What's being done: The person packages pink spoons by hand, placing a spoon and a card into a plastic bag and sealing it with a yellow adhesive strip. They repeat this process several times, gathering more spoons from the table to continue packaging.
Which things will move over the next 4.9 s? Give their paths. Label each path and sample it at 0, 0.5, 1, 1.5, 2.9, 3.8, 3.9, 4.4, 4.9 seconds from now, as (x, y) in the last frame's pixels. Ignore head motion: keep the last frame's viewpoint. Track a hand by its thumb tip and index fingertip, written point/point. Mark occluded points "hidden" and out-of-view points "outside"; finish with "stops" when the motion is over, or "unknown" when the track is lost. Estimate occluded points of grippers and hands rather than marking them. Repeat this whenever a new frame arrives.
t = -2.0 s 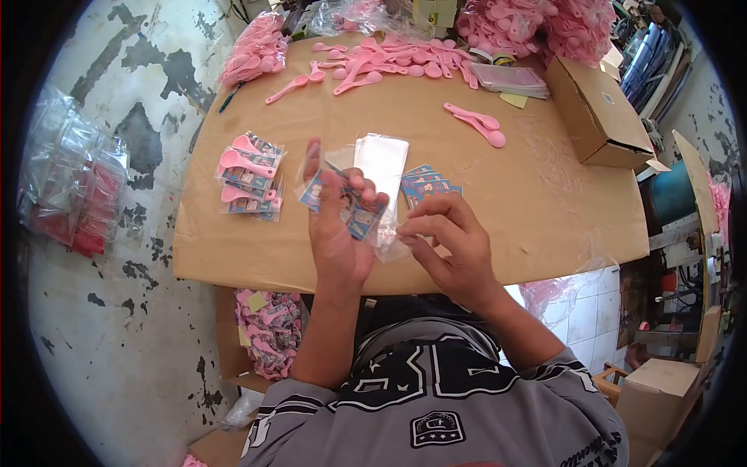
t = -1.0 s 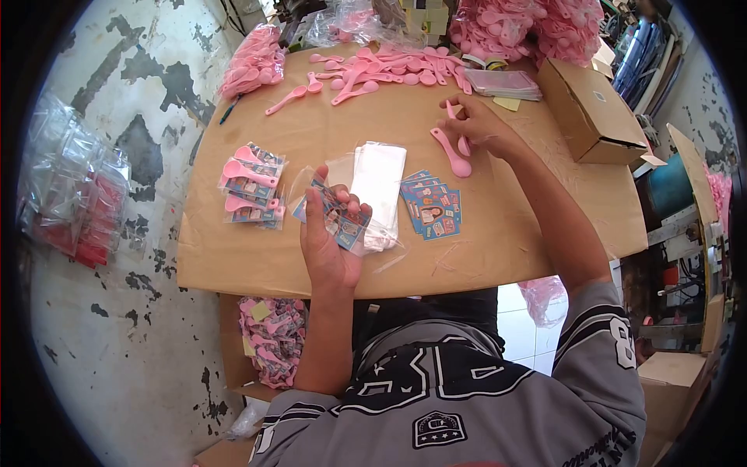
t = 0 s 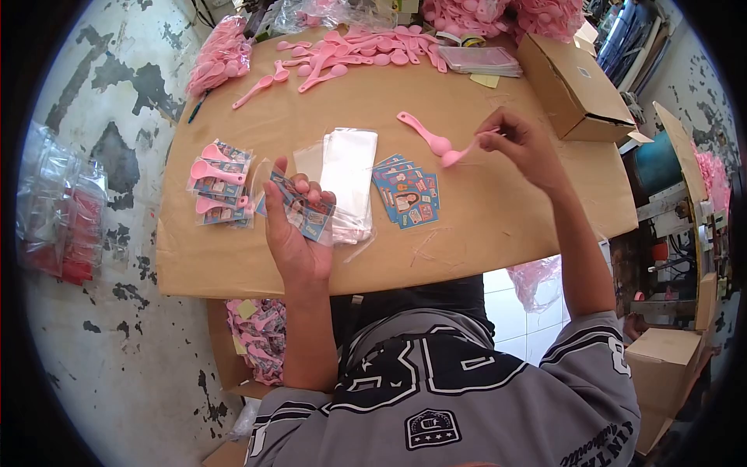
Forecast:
pink plastic spoon: (466, 149) (493, 146) (487, 208) (500, 211) (374, 219) (332, 206) (332, 203) (346, 210) (381, 194)
clear bag with picture card: (305, 212) (300, 211) (294, 216) (292, 219) (316, 208) (357, 217) (352, 217) (372, 238) (383, 225)
left hand: (265, 185)/(284, 159) (258, 187)/(279, 161) (248, 191)/(266, 164) (245, 196)/(261, 170) (273, 191)/(293, 161) (320, 181)/(344, 160) (317, 178)/(340, 159) (335, 178)/(373, 162) (377, 205)/(384, 173)
right hand: (483, 139)/(485, 138) (517, 141)/(521, 141) (516, 210)/(523, 210) (524, 215)/(531, 219) (420, 232)/(415, 221) (382, 235)/(392, 198) (383, 250)/(376, 221) (401, 224)/(368, 213) (396, 215)/(399, 163)

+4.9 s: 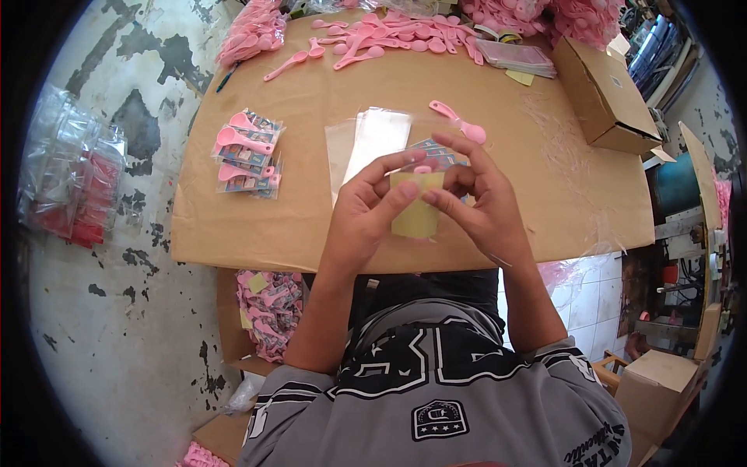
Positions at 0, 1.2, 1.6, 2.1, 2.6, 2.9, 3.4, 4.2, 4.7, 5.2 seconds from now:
pink plastic spoon: (421, 170) (408, 182) (406, 177) (422, 182) (410, 191) (403, 197) (242, 162) (251, 164) stops
clear bag with picture card: (416, 204) (407, 214) (405, 208) (423, 214) (413, 219) (412, 206) (255, 170) (256, 169) (259, 165) (252, 171)
left hand: (414, 182)/(421, 153) (409, 187)/(408, 165) (399, 184)/(403, 164) (399, 193)/(402, 180) (389, 208)/(387, 186) (387, 219)/(393, 188) (241, 189)/(248, 165) (256, 200)/(261, 172) (264, 198)/(269, 167) (358, 199)/(369, 168)
right hand: (430, 196)/(436, 145) (538, 133)/(541, 127) (429, 184)/(421, 176) (451, 182)/(441, 182) (434, 198)/(437, 193) (439, 189)/(446, 163) (481, 235)/(481, 181) (529, 191)/(525, 156) (529, 238)/(528, 235) (453, 146)/(447, 132)

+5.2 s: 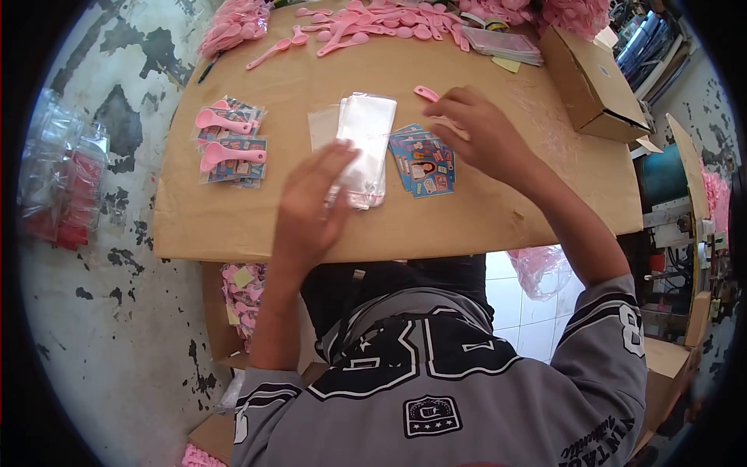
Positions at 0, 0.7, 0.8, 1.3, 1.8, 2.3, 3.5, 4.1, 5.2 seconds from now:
blue picture card: (431, 172) (431, 172) (431, 172) (431, 172) (429, 168) (467, 150) (417, 146) (392, 164) (366, 163)
clear plastic bag: (322, 128) (322, 128) (322, 128) (322, 128) (322, 128) (311, 139) (282, 125) (329, 138) (342, 155)
left hand: (342, 184)/(354, 151) (374, 199)/(376, 173) (373, 196)/(376, 171) (359, 194)/(363, 172) (332, 157)/(315, 165) (317, 159)/(295, 167) (307, 146)/(306, 130) (348, 143)/(346, 122) (357, 145)/(341, 102)
right hand: (440, 130)/(433, 115) (545, 77)/(546, 71) (556, 73)/(551, 60) (515, 81)/(515, 76) (421, 180)/(451, 156) (470, 161)/(469, 157) (429, 156)/(427, 149) (409, 172)/(403, 165) (400, 170)/(394, 165)

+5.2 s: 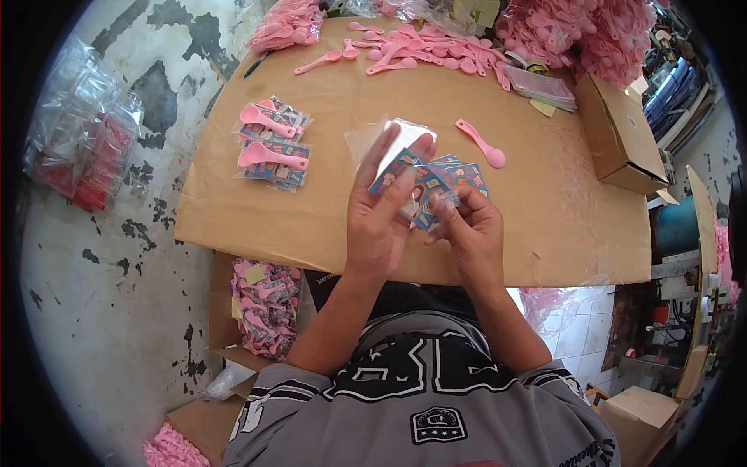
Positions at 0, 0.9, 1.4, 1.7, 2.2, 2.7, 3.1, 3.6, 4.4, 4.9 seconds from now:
pink plastic spoon: (482, 144) (482, 144) (482, 157) (482, 167) (400, 190) (405, 177) (387, 181) (476, 165) (437, 231) (416, 264)
blue picture card: (412, 190) (344, 187) (339, 178) (307, 170) (376, 175) (413, 190) (397, 194) (462, 196) (433, 240) (429, 231)
clear plastic bag: (404, 183) (349, 189) (340, 174) (316, 169) (382, 177) (416, 197) (406, 201) (459, 198) (433, 235) (431, 225)
left hand: (407, 172)/(395, 127) (316, 160)/(329, 132) (286, 155)/(318, 127) (257, 163)/(284, 129) (329, 155)/(363, 127) (395, 158)/(426, 145) (379, 156)/(413, 146) (386, 159)/(417, 149) (440, 221)/(431, 162) (435, 207)/(434, 186)
right hand: (439, 200)/(433, 194) (447, 221)/(446, 209) (471, 123)/(459, 106) (517, 173)/(522, 163) (448, 214)/(450, 200) (430, 222)/(458, 182) (466, 247)/(454, 239) (465, 203)/(465, 162) (452, 179)/(452, 159) (550, 149)/(554, 145)

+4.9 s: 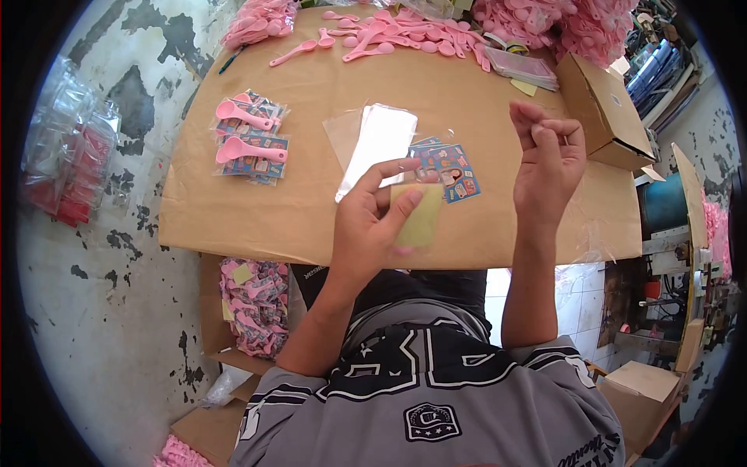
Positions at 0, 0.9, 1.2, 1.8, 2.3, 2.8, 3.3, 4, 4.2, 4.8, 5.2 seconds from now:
pink plastic spoon: (251, 149) (251, 149) (251, 149) (255, 154) (221, 178) (198, 228) hidden hidden hidden hidden hidden
pink plastic spoon: (404, 250) (419, 246) (397, 246) (236, 146) (258, 155) (241, 218) (199, 319) hidden hidden hidden hidden
clear bag with picture card: (252, 156) (252, 156) (252, 156) (266, 162) (224, 174) (202, 229) hidden hidden hidden hidden hidden
blue picture card: (416, 215) (425, 210) (406, 209) (262, 154) (265, 161) (251, 222) (220, 328) hidden hidden hidden hidden
clear plastic bag: (417, 209) (425, 208) (406, 209) (259, 153) (265, 161) (251, 222) (220, 328) hidden hidden hidden hidden
stack of bagged pink spoons: (250, 132) (250, 132) (250, 132) (250, 132) (243, 144) (222, 202) (197, 312) hidden hidden hidden hidden
left hand: (420, 188)/(418, 168) (401, 192)/(404, 179) (372, 207)/(370, 183) (244, 181)/(247, 162) (237, 190)/(181, 181) (212, 227)/(188, 219) (183, 317)/(169, 303) (204, 282)/(205, 280) (163, 268)/(164, 261) (362, 188)/(364, 172) (361, 193)/(363, 167)
right hand: (535, 125)/(540, 120) (457, 182)/(450, 183) (413, 196)/(416, 186) (306, 153)/(310, 118) (220, 152)/(257, 107) (199, 208)/(234, 158) (169, 310)/(192, 267) (291, 158)/(301, 137) (444, 133)/(455, 121) (428, 172)/(432, 146) (454, 49)/(466, 24)

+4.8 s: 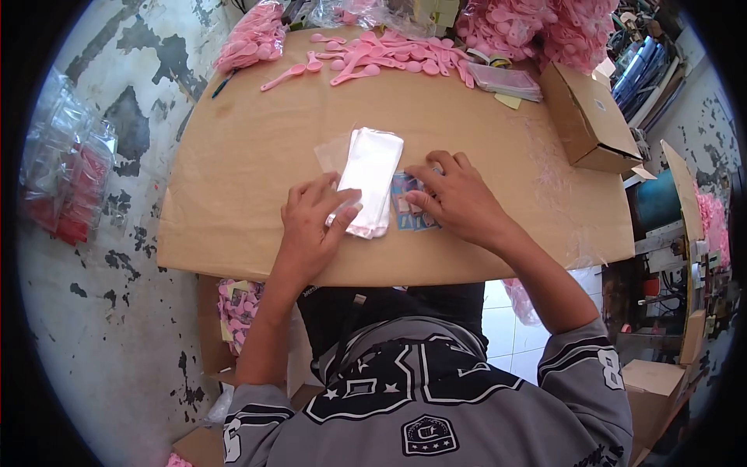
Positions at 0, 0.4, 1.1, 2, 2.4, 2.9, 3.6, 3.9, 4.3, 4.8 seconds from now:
pile of loose pink spoons: (397, 55) (391, 56) (385, 61) (393, 71) (390, 74) (385, 72) (381, 80) (380, 82) (407, 99) (418, 107)
left hand: (351, 211)/(353, 195) (350, 216)/(351, 191) (349, 214)/(343, 177) (276, 84)/(262, 71) (317, 79)/(320, 68) (318, 79)/(318, 68) (296, 76)/(297, 57) (290, 72)/(288, 56) (305, 77)/(305, 63) (308, 78)/(308, 67)
right hand: (414, 193)/(417, 166) (437, 68)/(448, 42) (409, 90)/(417, 65) (445, 63)/(444, 58) (404, 44)/(406, 48) (363, 39)/(373, 36) (318, 38)/(331, 26) (310, 65)/(315, 51) (364, 93)/(347, 72) (348, 48)/(357, 44)

